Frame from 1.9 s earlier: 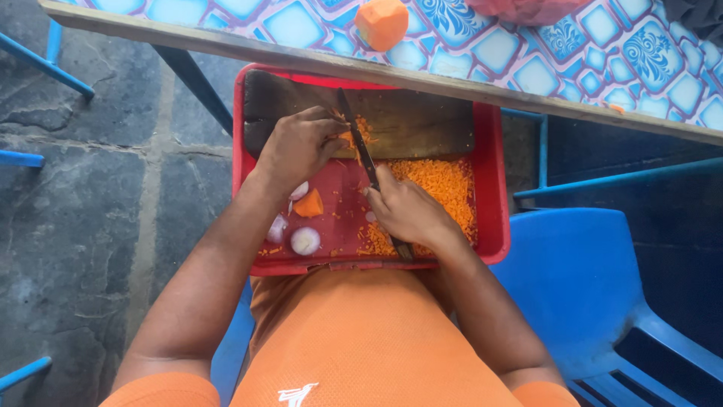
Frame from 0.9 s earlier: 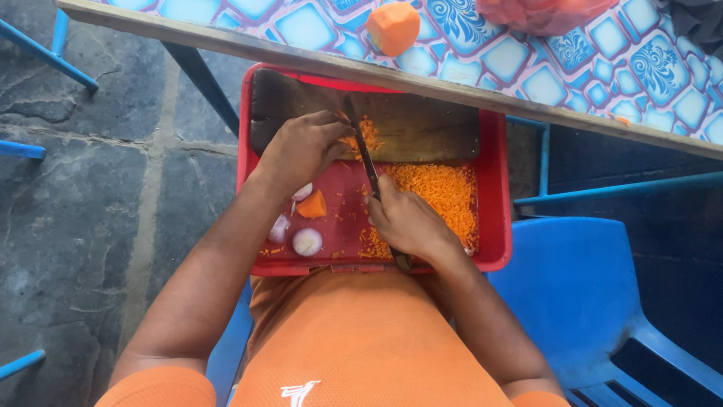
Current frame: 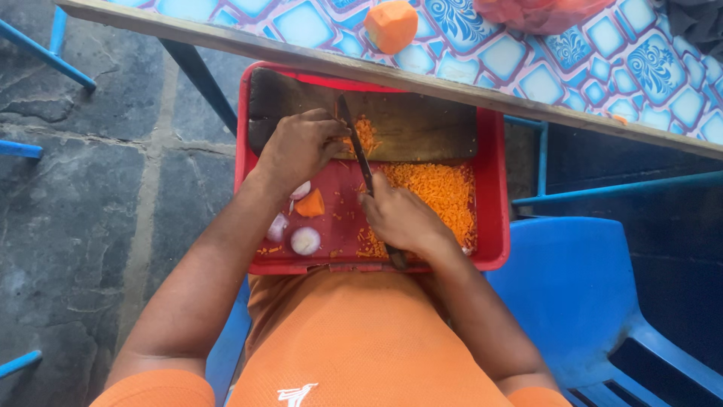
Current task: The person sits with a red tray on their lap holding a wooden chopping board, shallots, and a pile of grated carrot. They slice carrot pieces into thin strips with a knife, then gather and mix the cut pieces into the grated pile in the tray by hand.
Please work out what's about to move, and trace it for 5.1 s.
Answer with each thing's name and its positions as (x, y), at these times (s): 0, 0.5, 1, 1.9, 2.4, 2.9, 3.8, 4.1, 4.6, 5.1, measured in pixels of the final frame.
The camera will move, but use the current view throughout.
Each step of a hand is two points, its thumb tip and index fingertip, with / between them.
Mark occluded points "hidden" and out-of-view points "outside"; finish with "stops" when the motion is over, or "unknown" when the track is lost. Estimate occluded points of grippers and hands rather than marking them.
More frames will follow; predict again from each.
dark kitchen knife: (368, 180) (373, 174) (363, 167) (372, 174) (361, 166) (361, 175) (359, 164) (365, 174) (366, 172) (360, 159)
right hand: (363, 196)/(378, 188) (368, 195)/(383, 187) (362, 186)/(375, 173) (366, 195)/(381, 193) (360, 186)/(374, 170) (355, 190)/(369, 179) (357, 183)/(370, 171) (360, 194)/(377, 182) (363, 192)/(378, 184) (360, 176)/(373, 167)

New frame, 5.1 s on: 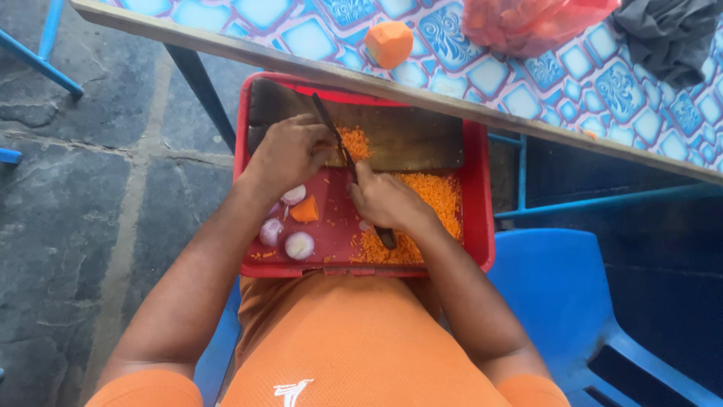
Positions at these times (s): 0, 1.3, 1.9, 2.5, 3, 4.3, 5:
dark kitchen knife: (351, 170) (360, 174) (353, 175) (356, 177) (350, 174) (346, 173) (353, 184)
right hand: (351, 185)/(364, 177) (354, 187)/(370, 176) (352, 194)/(367, 181) (354, 193)/(369, 186) (347, 191)/(361, 176) (342, 189)/(353, 175) (350, 202)/(365, 192)

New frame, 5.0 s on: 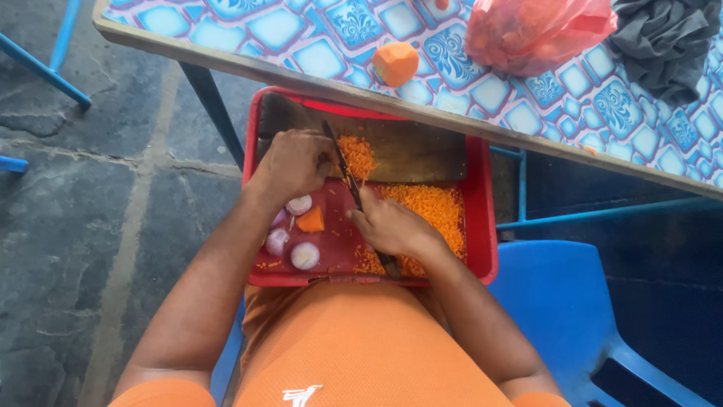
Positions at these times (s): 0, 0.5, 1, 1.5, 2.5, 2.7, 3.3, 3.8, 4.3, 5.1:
dark kitchen knife: (356, 196) (352, 193) (343, 185) (374, 194) (353, 187) (361, 189) (350, 185) (406, 214) (417, 223) (431, 218)
left hand: (331, 163)/(337, 158) (329, 163)/(334, 160) (328, 166)/(329, 162) (343, 177)/(342, 131) (332, 165)/(336, 142) (328, 167)/(329, 145) (328, 161)/(333, 142) (360, 170)/(355, 128) (373, 215)/(364, 162) (360, 212)/(349, 206)
right hand: (353, 213)/(367, 203) (346, 209)/(361, 202) (334, 202)/(347, 195) (364, 207)/(375, 207) (355, 202)/(367, 191) (360, 207)/(372, 200) (348, 201)/(360, 190) (405, 238)/(416, 188) (419, 248)/(421, 200) (427, 246)/(437, 200)

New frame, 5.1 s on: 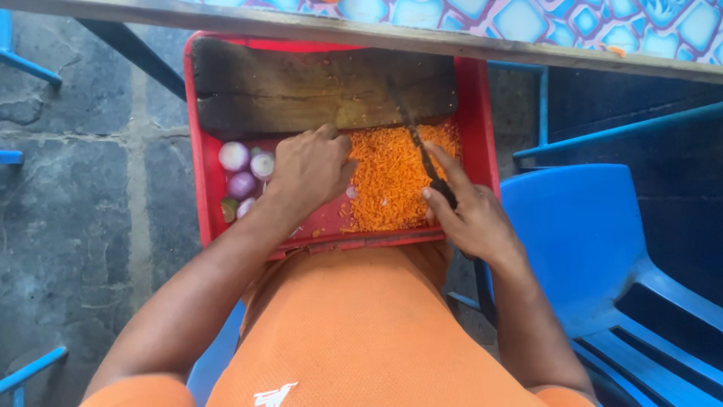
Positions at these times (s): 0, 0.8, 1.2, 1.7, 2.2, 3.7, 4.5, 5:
dark kitchen knife: (427, 162) (446, 157) (439, 159) (441, 158) (442, 157) (441, 153) (445, 154) (449, 152)
left hand: (351, 164)/(338, 158) (378, 163)/(378, 157) (368, 139)/(361, 129) (366, 113)/(355, 113) (364, 181)/(357, 164) (341, 132)/(339, 125) (368, 170)/(376, 170) (405, 164)/(392, 148)
right hand: (425, 194)/(432, 139) (435, 194)/(451, 151) (428, 188)/(451, 136) stops

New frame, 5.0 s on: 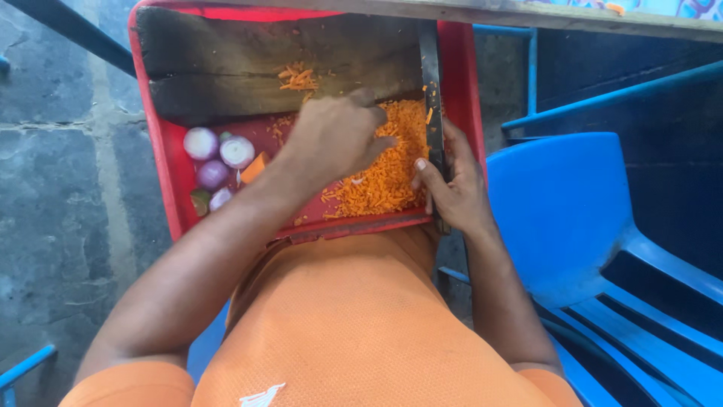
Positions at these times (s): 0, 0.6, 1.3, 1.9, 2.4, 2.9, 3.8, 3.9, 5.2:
small heap of long carrot slivers: (298, 77) (303, 79) (301, 78) (301, 78) (301, 78) (301, 78) (313, 80) (305, 80) (294, 79)
left hand: (390, 142)/(375, 126) (297, 79)/(302, 56) (302, 123)/(298, 127) (322, 162)/(325, 161) (324, 149)/(314, 143) (354, 195)/(361, 180) (318, 98)/(305, 91) (296, 93)/(281, 82) (291, 171)/(289, 151)
right hand: (419, 162)/(437, 115) (421, 161)/(438, 114) (426, 159)/(442, 115) (425, 159)/(442, 114) (425, 157)/(441, 113) (425, 158)/(443, 113) (424, 160)/(439, 117) (424, 160)/(439, 116) (438, 167)/(440, 114)

